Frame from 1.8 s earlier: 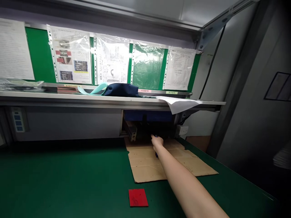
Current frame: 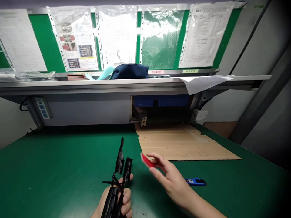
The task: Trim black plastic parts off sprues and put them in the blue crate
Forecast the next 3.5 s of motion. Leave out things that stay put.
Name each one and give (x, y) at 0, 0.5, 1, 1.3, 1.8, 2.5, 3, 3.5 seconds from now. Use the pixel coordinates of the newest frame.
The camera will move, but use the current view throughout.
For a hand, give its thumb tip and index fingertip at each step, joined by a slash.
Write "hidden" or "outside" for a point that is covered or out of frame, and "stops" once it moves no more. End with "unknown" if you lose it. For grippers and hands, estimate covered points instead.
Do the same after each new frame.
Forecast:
red and grey sanding pad: (148, 161) (139, 179) (140, 180) (136, 193) (152, 165) (145, 186) (147, 174) (138, 165)
black plastic sprue: (116, 183) (121, 187) (121, 187) (121, 188) (120, 189) (122, 192) (104, 177) (135, 214)
large curved black plastic part: (110, 203) (111, 210) (109, 211) (107, 211) (113, 212) (118, 215) (98, 206) hidden
small pointed black plastic part: (120, 157) (132, 165) (132, 167) (132, 168) (132, 166) (134, 166) (103, 154) hidden
small pointed black plastic part: (128, 171) (132, 187) (134, 184) (135, 182) (136, 180) (136, 178) (118, 152) hidden
left hand: (123, 178)/(132, 183) (128, 186)/(126, 211) unknown
right hand: (151, 167)/(147, 156) (143, 185)/(132, 181) (144, 186)/(133, 184) (143, 186)/(132, 184) (153, 168)/(145, 163) (145, 184)/(137, 188) (149, 175)/(144, 159) outside/(148, 211)

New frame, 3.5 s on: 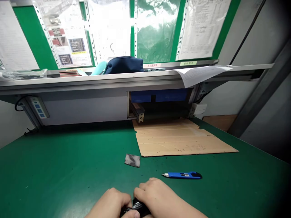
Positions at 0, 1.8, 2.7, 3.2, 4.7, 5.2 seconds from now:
black plastic sprue: (130, 209) (129, 173) (129, 198) (116, 163) (109, 171) hidden
large curved black plastic part: hidden (148, 201) (127, 197) (114, 195) (143, 171) (136, 177)
small pointed black plastic part: hidden (120, 155) (149, 184) (161, 167) hidden hidden
small pointed black plastic part: hidden (146, 173) (139, 200) (143, 196) stops
right hand: outside/(143, 205) (144, 181)/(141, 166) (150, 192)/(141, 189) (150, 170)/(156, 169) (151, 179)/(143, 164) unknown

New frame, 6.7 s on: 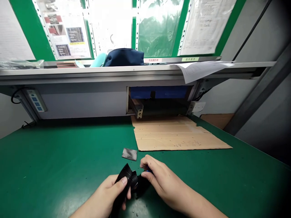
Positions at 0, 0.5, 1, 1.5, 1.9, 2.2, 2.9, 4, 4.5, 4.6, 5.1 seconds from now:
blue utility knife: (148, 171) (158, 165) (158, 170) (157, 169) (157, 172) (156, 168) (148, 174) (159, 166) (160, 169) (160, 169) (154, 170)
large curved black plastic part: (122, 187) (129, 195) (128, 198) (127, 198) (129, 198) (127, 197) (131, 198) (121, 187) (125, 188) (127, 188) (125, 186)
left hand: (129, 174)/(129, 196) (136, 188)/(129, 215) (137, 194)/(132, 211) (136, 192)/(132, 210) (138, 192)/(132, 207) (132, 192)/(130, 206) (137, 194)/(138, 207) (125, 174)/(125, 169) (125, 182)/(124, 173) (129, 183)/(129, 181) (125, 181)/(123, 170)
right hand: (144, 169)/(142, 170) (138, 197)/(138, 175) (133, 193)/(143, 184) (137, 190)/(143, 182) (138, 195)/(144, 187) (137, 196)/(139, 177) (145, 196)/(150, 193) (130, 183)/(144, 176) (131, 184)/(144, 180) (131, 185)/(143, 181) (144, 174)/(149, 177)

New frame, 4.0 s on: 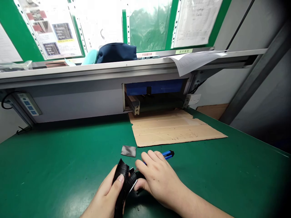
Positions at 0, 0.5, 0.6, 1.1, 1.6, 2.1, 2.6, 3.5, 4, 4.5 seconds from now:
blue utility knife: (157, 160) (158, 163) (158, 163) (151, 165) (146, 173) (159, 158) (159, 162) (153, 165) (154, 165) (158, 165)
large curved black plastic part: (121, 185) (125, 185) (126, 185) (125, 183) (129, 189) (125, 184) (127, 185) (131, 190) (133, 191) (133, 194)
left hand: (124, 172)/(124, 166) (124, 179)/(124, 170) (128, 180)/(128, 178) (124, 178)/(122, 168) (134, 182)/(133, 190) (122, 180)/(120, 168) (129, 181)/(130, 182) (132, 187)/(135, 179) (133, 189)/(134, 177) (132, 193)/(135, 179)
right hand: (129, 180)/(143, 171) (131, 180)/(144, 175) (131, 181)/(143, 176) (142, 170)/(148, 172) (139, 174)/(141, 180) (135, 188)/(142, 170) (132, 184)/(145, 176) (141, 190)/(139, 175) (141, 194)/(140, 176) (134, 192)/(145, 179)

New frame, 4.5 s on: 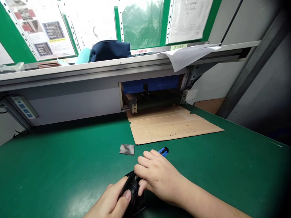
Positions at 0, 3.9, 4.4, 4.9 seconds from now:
blue utility knife: (155, 161) hidden (148, 154) (144, 162)
small pointed black plastic part: hidden hidden (112, 150) (112, 167)
right hand: (132, 190)/(143, 176) outside (129, 175)/(127, 156) (127, 187)/(128, 170)

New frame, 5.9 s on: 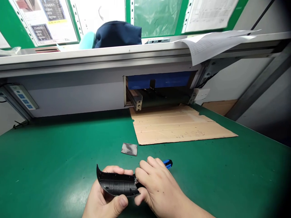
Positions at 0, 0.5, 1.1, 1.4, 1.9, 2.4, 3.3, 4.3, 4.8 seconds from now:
blue utility knife: (157, 171) (158, 173) (159, 173) (160, 174) (163, 165) (156, 172) (158, 170) (160, 176) hidden
small pointed black plastic part: (117, 183) (119, 187) (118, 189) (118, 188) (119, 182) (118, 175) (98, 179) (99, 183) (99, 185)
small pointed black plastic part: (143, 177) (143, 177) (143, 177) (143, 177) (143, 177) (133, 202) (119, 173) (119, 179) (120, 182)
left hand: (126, 194)/(121, 171) (126, 202)/(121, 176) (127, 202)/(121, 174) (128, 200)/(122, 175) (125, 187)/(122, 169) (128, 177)/(129, 174) (117, 182)/(115, 161) (118, 187)/(116, 165) (116, 190)/(115, 167)
right hand: (136, 200)/(143, 185) (138, 206)/(145, 190) (137, 208)/(145, 187) (136, 204)/(145, 188) (148, 193)/(148, 175) (148, 181)/(143, 185) (138, 195)/(135, 173) (139, 195)/(145, 189) (146, 203)/(148, 193)

